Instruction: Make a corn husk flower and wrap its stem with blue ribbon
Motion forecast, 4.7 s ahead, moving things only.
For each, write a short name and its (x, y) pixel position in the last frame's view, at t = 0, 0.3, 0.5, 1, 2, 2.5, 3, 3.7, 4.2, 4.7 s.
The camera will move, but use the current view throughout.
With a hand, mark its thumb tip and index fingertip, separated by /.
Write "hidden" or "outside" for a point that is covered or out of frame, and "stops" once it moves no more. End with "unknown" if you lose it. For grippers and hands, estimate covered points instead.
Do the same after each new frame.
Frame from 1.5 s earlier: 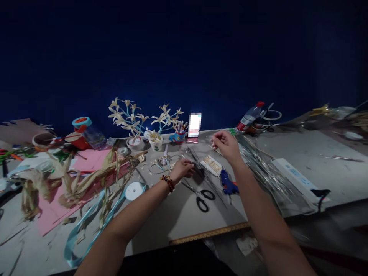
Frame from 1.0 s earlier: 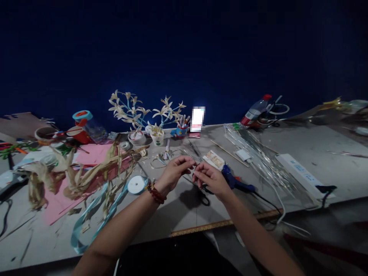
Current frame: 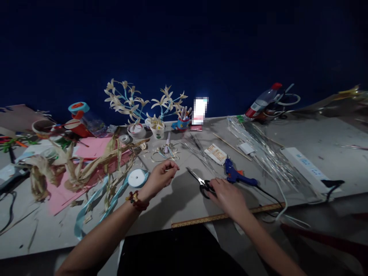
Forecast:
black-handled scissors: (202, 183) (203, 184) (202, 190) (195, 188) (191, 184) stops
left hand: (180, 167)/(177, 170) (179, 169)/(176, 171) (178, 167)/(175, 169) (178, 166)/(175, 168) (184, 171)/(182, 174) (183, 174)/(182, 176) (182, 173)/(179, 175) (183, 174)/(180, 176) stops
right hand: (211, 189)/(211, 189) (209, 189)/(211, 189) (206, 195)/(205, 193) (191, 192)/(201, 194) (185, 188)/(196, 190) (182, 190)/(193, 191) (180, 184)/(190, 191) stops

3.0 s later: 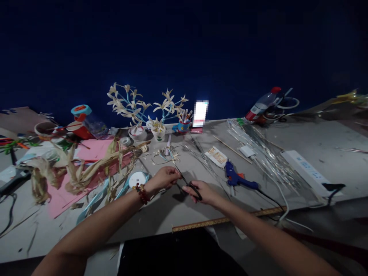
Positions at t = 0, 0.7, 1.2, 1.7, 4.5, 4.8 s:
left hand: (183, 176)/(180, 178) (184, 177)/(181, 178) (186, 175)/(182, 178) (186, 175)/(183, 178) (193, 204)/(193, 203) (200, 214)/(202, 198)
right hand: (181, 187)/(191, 194) (182, 186)/(191, 194) (183, 185)/(192, 193) (183, 185)/(192, 195) (221, 136)/(224, 132) (220, 135)/(223, 132)

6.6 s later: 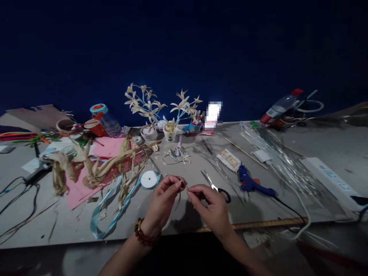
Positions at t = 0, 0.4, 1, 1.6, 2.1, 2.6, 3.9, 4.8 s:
narrow corn husk strip: (181, 189) (183, 188) (183, 186) (184, 186) (185, 186) (187, 184) (192, 190) (195, 195)
thin metal stem wire: (186, 189) (186, 191) (187, 190) (188, 192) (186, 194) hidden (190, 195) (192, 198)
left hand: (181, 182)/(179, 185) (182, 181)/(180, 183) (182, 182)/(181, 183) (181, 184)/(182, 186) (181, 185)/(182, 188) (187, 182)/(183, 187) (192, 190)/(190, 191) (191, 198)/(193, 195)
right hand: (190, 192)/(187, 194) (189, 194)/(187, 197) (190, 195)/(187, 198) (190, 197)/(188, 201) (188, 196)/(188, 200) (185, 193)/(186, 199) (193, 190)/(192, 190) (197, 193)/(198, 194)

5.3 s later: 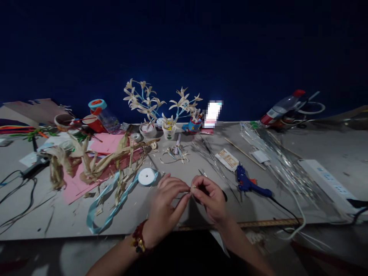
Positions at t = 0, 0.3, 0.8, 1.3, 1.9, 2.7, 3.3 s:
right hand: (191, 188)/(193, 190) (191, 187)/(194, 190) (191, 188)/(193, 191) (191, 184)/(194, 189) (191, 186)/(194, 189) (188, 189)/(187, 181) (191, 189)/(188, 184)

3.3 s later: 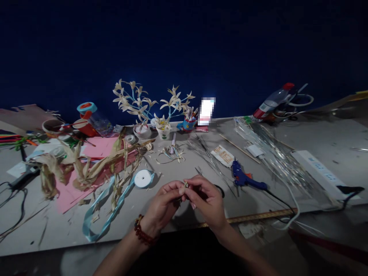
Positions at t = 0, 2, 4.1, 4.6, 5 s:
blue hot glue gun: (244, 178) (234, 205) hidden (222, 208) (230, 212)
right hand: (187, 189)/(184, 184) (224, 209)/(222, 197) unknown

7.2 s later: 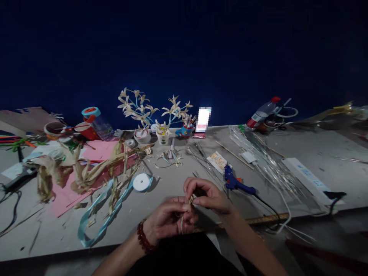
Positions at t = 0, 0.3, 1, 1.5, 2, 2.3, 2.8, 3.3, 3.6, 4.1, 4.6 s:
narrow corn husk strip: (190, 202) (190, 202) (190, 201) (191, 202) (191, 202) (192, 203) (194, 206) stops
left hand: (190, 208)/(190, 207) (189, 207)/(189, 206) (188, 207)/(186, 210) (190, 208)/(185, 213) (190, 207)/(185, 213) (191, 209)/(188, 212) (190, 212)/(187, 212) (192, 211)/(188, 216) (193, 213)/(191, 217) stops
right hand: (194, 203)/(190, 200) (194, 202)/(191, 199) (193, 201)/(193, 201) (194, 201)/(194, 201) (195, 201)/(196, 201) (195, 201)/(196, 202) (198, 206)/(197, 204) (196, 206)/(196, 206) (199, 210)/(199, 208) (199, 210)/(199, 206) (199, 207)/(198, 207)

